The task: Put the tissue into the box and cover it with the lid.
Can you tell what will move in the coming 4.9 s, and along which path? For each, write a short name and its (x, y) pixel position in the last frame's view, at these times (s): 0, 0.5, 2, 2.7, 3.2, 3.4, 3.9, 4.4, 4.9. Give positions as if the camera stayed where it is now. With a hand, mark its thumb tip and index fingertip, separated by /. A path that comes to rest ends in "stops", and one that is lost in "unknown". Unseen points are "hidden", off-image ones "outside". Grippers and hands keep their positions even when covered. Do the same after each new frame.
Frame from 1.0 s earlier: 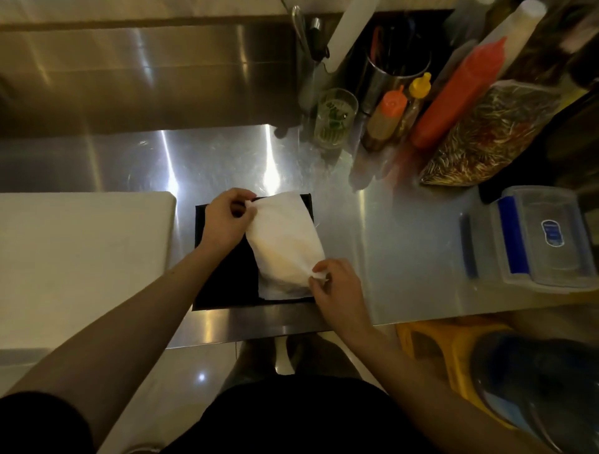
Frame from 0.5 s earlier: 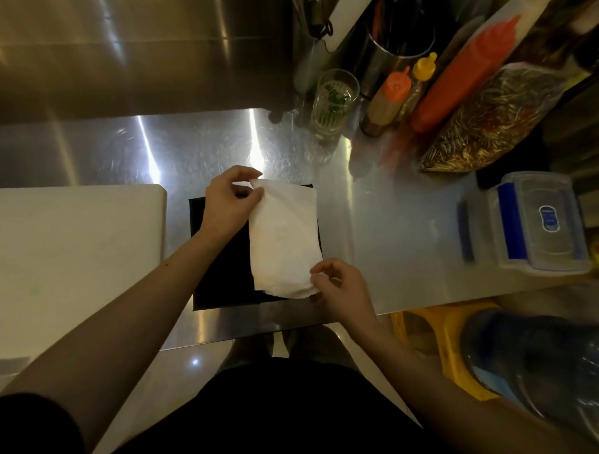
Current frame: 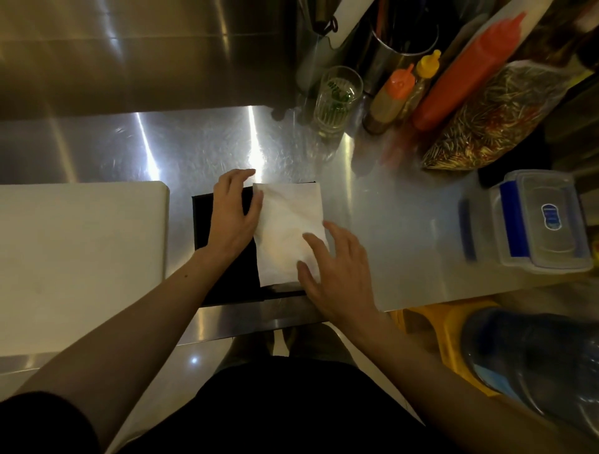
stack of white tissues: (290, 234) (288, 234) (297, 249) hidden hidden hidden hidden (258, 225) (262, 233)
black tissue box with hinged lid: (283, 242) (283, 242) (295, 247) (294, 243) (285, 229) (275, 208) (265, 215) (264, 232) (264, 236)
left hand: (258, 191)/(254, 173) (238, 237)/(228, 208) (261, 238)/(248, 225) (293, 256)/(266, 227) (269, 243)/(247, 207) (236, 219)/(232, 193) (208, 191)/(216, 192) (237, 248)/(228, 216) (245, 256)/(228, 228)
right hand: (300, 261)/(309, 233) (266, 242)/(274, 210) (337, 220)/(310, 229) (319, 240)/(314, 228) (316, 231)/(310, 209) (317, 210)/(309, 198) (316, 177)/(288, 190) (291, 248)/(289, 220) (290, 257)/(291, 223)

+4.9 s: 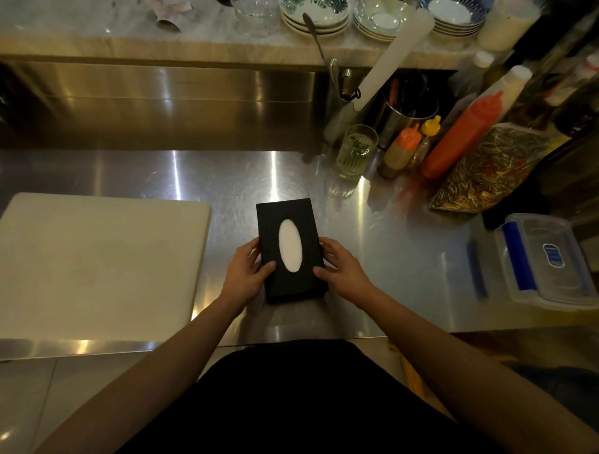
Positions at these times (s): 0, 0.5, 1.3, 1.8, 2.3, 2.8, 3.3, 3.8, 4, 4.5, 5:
stack of white tissues: (290, 245) (286, 236) (288, 229) (286, 246) (288, 246) (287, 253) (289, 245) stops
right hand: (312, 269)/(316, 240) (286, 257)/(291, 240) (288, 255)/(291, 243) (289, 241)/(284, 237) (290, 230)/(292, 225) (283, 243)/(283, 242) (296, 233)/(299, 225) (293, 241)/(296, 240) (295, 237)/(300, 232) (304, 232)/(306, 229) (304, 241)/(311, 225)

